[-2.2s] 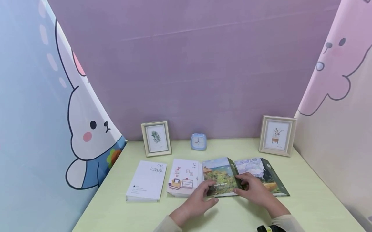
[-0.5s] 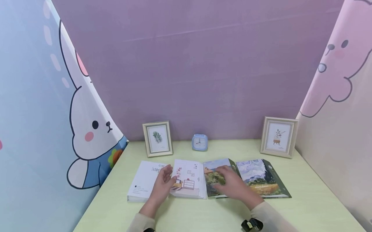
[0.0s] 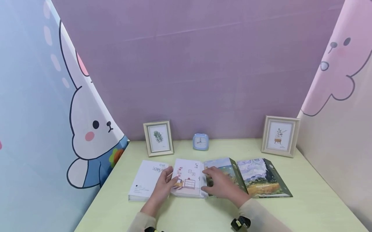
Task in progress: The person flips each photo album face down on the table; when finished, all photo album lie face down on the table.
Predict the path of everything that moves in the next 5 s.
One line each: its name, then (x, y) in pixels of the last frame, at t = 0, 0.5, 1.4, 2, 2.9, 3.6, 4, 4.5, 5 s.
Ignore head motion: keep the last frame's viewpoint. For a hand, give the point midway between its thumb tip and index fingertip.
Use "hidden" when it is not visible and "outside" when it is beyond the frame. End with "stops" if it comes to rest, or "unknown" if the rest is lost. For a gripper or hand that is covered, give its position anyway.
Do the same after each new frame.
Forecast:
right hand: (201, 180) (194, 187) (194, 189) (192, 187) (189, 183) (187, 180) (185, 177) (185, 175) (186, 171)

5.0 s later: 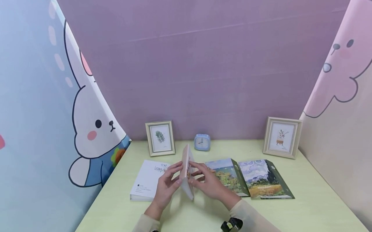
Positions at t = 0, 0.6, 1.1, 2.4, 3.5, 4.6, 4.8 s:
white illustrated photo album with peach spine: (188, 172) (189, 172) (193, 172) (197, 174) (197, 175) (194, 176) (194, 176)
left hand: (180, 174) (182, 175) (186, 177) (190, 182) stops
right hand: (188, 171) (191, 170) (196, 169) (204, 169) (204, 171) (203, 176) (203, 177)

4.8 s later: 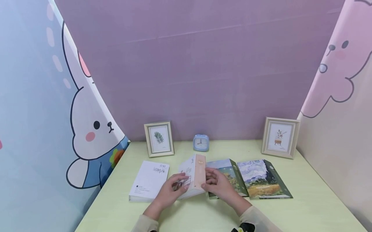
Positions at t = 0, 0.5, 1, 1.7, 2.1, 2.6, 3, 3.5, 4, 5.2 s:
left hand: (187, 182) (187, 184) (186, 185) (185, 186) (185, 187) (186, 187) (187, 188) (186, 188) (179, 183) (136, 171)
right hand: (202, 177) (201, 179) (201, 182) (199, 188) (199, 189) (199, 189) (199, 191) (198, 191) (197, 186) (175, 188)

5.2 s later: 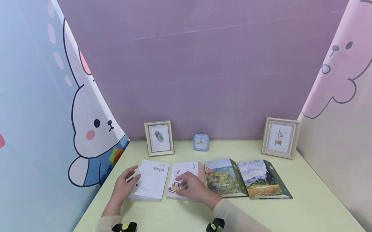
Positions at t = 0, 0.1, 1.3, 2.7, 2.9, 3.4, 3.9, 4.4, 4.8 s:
right hand: (175, 187) (172, 188) (157, 196) (157, 193) (156, 192) (154, 189) (152, 187) (151, 183) (151, 178)

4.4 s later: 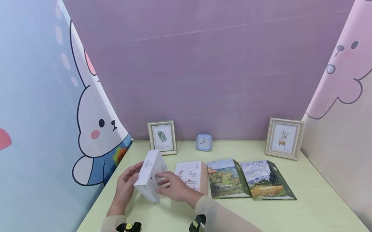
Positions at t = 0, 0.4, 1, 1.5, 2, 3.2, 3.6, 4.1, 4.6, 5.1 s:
plain white photo album with black lettering: (152, 176) (152, 176) (153, 175) (155, 175) (157, 175) (159, 175) (159, 175) (158, 176) (157, 177) (157, 178)
left hand: (138, 168) (140, 168) (144, 169) (147, 170) (150, 172) (152, 174) (152, 174) (153, 177) (154, 179) (154, 180)
right hand: (154, 183) (154, 178) (156, 176) (159, 174) (161, 173) (163, 175) (164, 175) (164, 178) (164, 182) (163, 185)

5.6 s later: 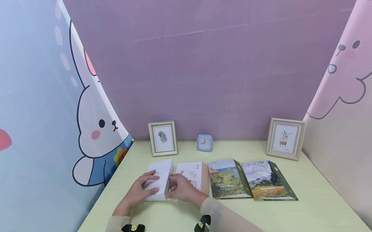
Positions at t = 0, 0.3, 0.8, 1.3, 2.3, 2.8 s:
right hand: (165, 188) (165, 190) (166, 189) (166, 186) (219, 166) (253, 160)

